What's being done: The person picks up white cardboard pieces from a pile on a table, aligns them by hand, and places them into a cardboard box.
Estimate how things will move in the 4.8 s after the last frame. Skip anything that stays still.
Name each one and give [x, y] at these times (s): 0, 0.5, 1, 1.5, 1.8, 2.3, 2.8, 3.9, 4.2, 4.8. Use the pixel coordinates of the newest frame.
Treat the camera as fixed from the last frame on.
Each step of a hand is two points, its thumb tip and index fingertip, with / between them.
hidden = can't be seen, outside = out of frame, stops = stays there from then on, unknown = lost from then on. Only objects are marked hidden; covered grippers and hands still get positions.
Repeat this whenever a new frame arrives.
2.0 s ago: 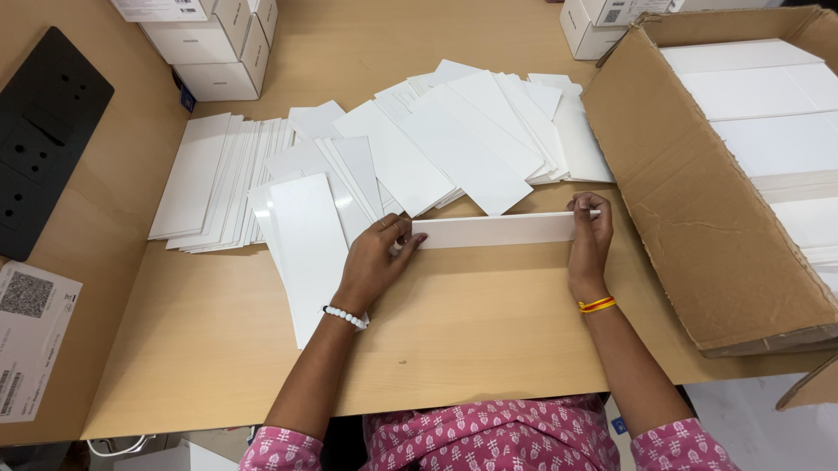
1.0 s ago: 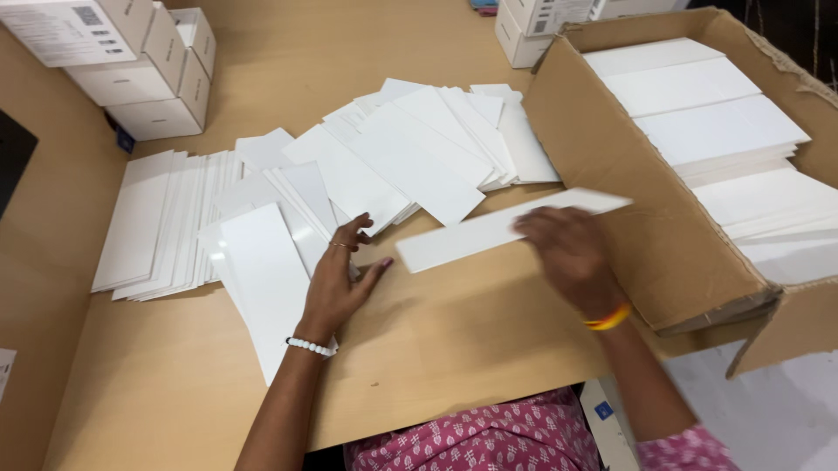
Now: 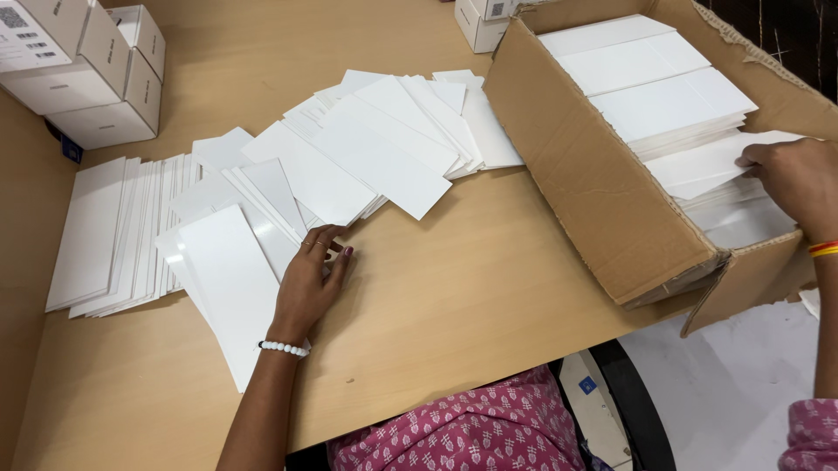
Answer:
stack of white cardboard pieces: [723, 164] [705, 169] [688, 175] stops
left hand: [349, 251]/[346, 230] [350, 254]/[348, 237] [350, 255]/[351, 243] [345, 259]/[346, 253] stops
right hand: [750, 166]/[747, 164] [734, 179]/[719, 173] [721, 166]/[730, 154] [438, 234]/[461, 180] [406, 218]/[432, 165] [410, 211]/[436, 157] [418, 197]/[445, 158] [419, 199]/[447, 171] [414, 198]/[450, 168] [407, 219]/[421, 172]

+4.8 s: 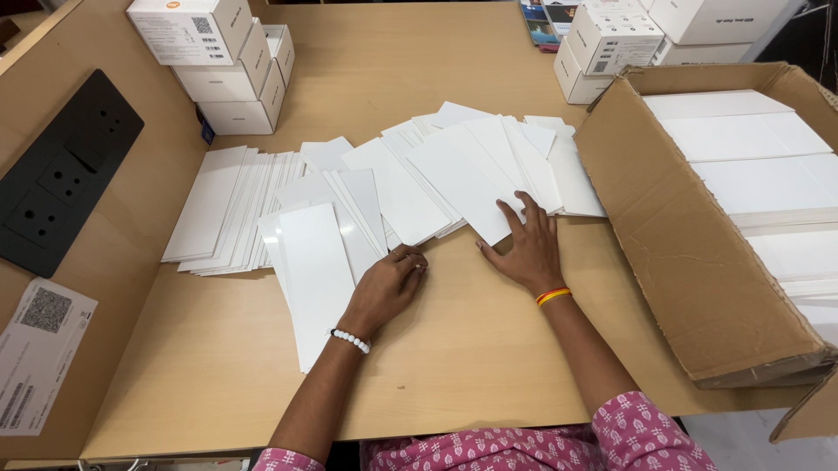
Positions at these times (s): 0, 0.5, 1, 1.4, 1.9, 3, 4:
stack of white cardboard pieces: [469, 181] [469, 176] [471, 176] [476, 176] [479, 178] [461, 244] [481, 252]
left hand: [420, 270]/[422, 268] [419, 270]/[421, 267] [419, 271]/[421, 268] [419, 271]/[421, 268] [419, 272]/[421, 268] [402, 248]/[375, 209] [422, 260]/[411, 246]
right hand: [479, 244]/[502, 202] [481, 237]/[508, 215] [480, 236]/[512, 218] [478, 239]/[520, 215] [493, 229]/[527, 209] [545, 255]/[534, 247] [567, 229]/[571, 264]

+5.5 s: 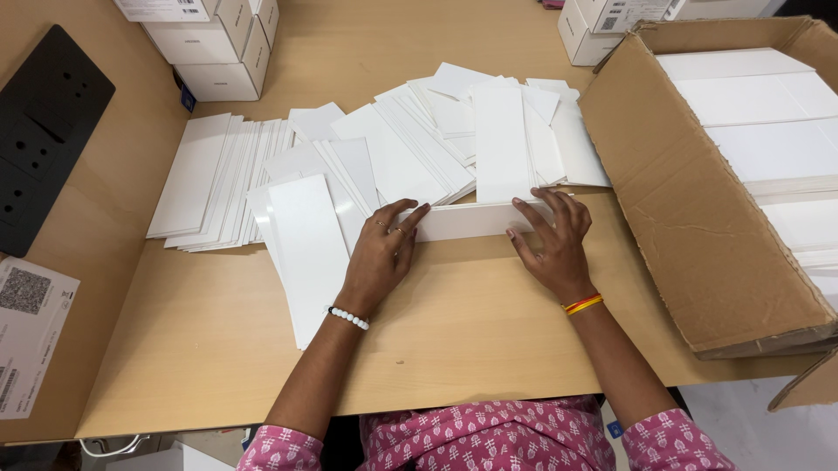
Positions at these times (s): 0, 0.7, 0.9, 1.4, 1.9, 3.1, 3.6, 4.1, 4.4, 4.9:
stack of white cardboard pieces: [487, 220] [487, 221] [487, 221] [484, 219] [484, 216] [476, 218] [478, 220] [497, 236] [506, 251] [523, 277]
left hand: [410, 234]/[426, 206] [413, 236]/[426, 206] [413, 236]/[426, 206] [416, 235]/[426, 204] [407, 237]/[430, 216] [408, 229]/[394, 198] [400, 227]/[406, 211] [443, 269]/[461, 252] [457, 290]/[477, 283] [460, 289]/[470, 283]
right hand: [509, 232]/[515, 203] [514, 231]/[522, 214] [516, 229]/[523, 213] [529, 220]/[529, 211] [526, 222]/[530, 202] [539, 211]/[542, 210] [539, 214]/[561, 185] [514, 253]/[495, 218] [524, 279]/[503, 218] [554, 309]/[523, 237]

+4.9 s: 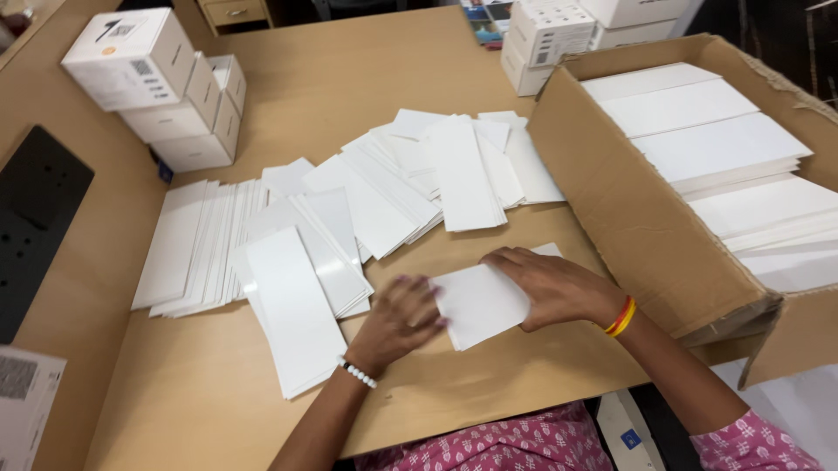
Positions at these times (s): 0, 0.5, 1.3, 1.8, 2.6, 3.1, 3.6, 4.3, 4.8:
stack of white cardboard pieces: [498, 296] [821, 139] [780, 204] [717, 212] stops
left hand: [440, 315]/[446, 307] [420, 299]/[433, 287] [427, 304]/[432, 298] stops
right hand: [529, 322]/[491, 258] [733, 232]/[734, 149] [778, 210]/[740, 180] [815, 200]/[768, 165] [561, 252]/[565, 231] [525, 202]/[560, 181] [529, 205]/[546, 182] [516, 227]/[518, 210] [516, 227]/[516, 216]

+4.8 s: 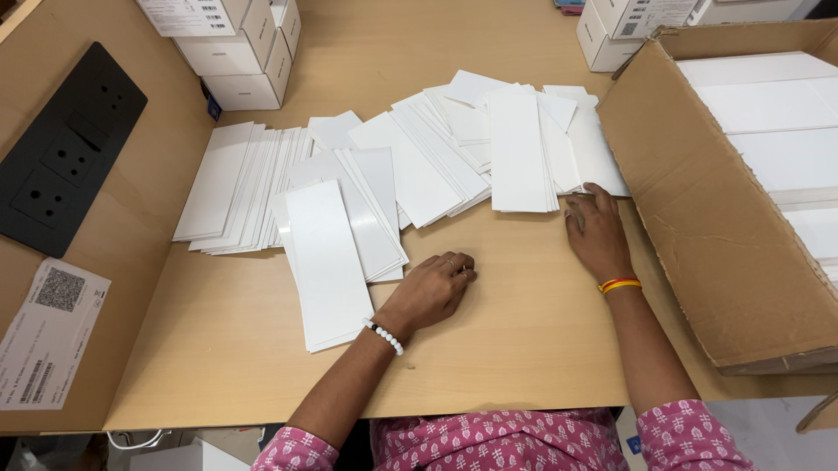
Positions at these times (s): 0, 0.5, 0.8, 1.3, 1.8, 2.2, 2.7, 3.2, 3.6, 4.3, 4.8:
stack of white cardboard pieces: [517, 149] [517, 149] [517, 149] [515, 147] [514, 146] [505, 147] [418, 182] [446, 181] [481, 172] [504, 173] [517, 172]
left hand: [464, 282]/[470, 277] [464, 283]/[470, 277] [462, 276]/[469, 259] [478, 229]/[479, 212] [487, 222]/[486, 208] [478, 206]/[471, 185] [410, 198]/[443, 178] [418, 185]/[467, 177] [499, 209]/[474, 171] [530, 229]/[472, 174] [530, 229]/[473, 175]
right hand: [568, 214]/[570, 202] [563, 208]/[570, 195] [515, 212]/[553, 183] [485, 205]/[544, 173] [501, 201]/[548, 173] [519, 197]/[551, 175] [466, 233]/[476, 193] [525, 188]/[494, 191] [512, 198]/[495, 191] [547, 193]/[516, 189] [535, 201]/[525, 188]

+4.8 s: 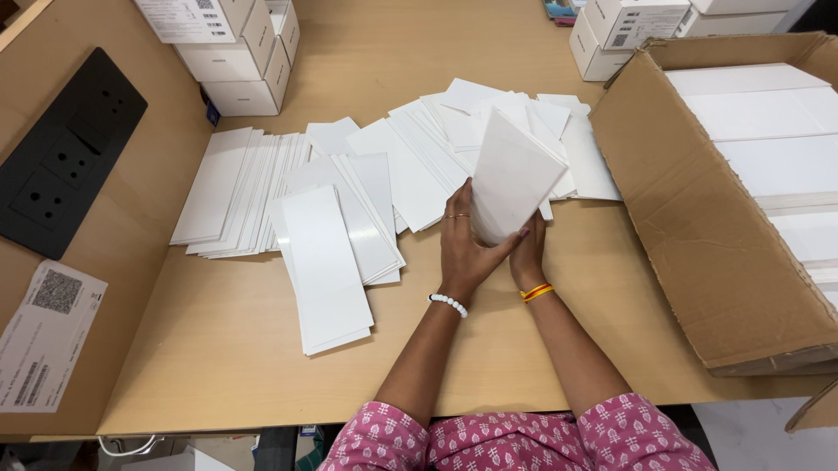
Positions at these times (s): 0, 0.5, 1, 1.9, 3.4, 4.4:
stack of white cardboard pieces: [512, 178] [502, 168] [505, 173] [504, 174] [448, 162] [738, 20]
left hand: [524, 232]/[469, 179] [522, 227]/[463, 176] [523, 229]/[462, 177] [523, 229]/[463, 177] [494, 208]/[444, 181] [465, 204]/[483, 203]
right hand: [530, 206]/[519, 194] [534, 199]/[512, 193] [530, 201]/[511, 194] [529, 202]/[517, 190] [491, 219]/[488, 215] [710, 68]/[752, 55]

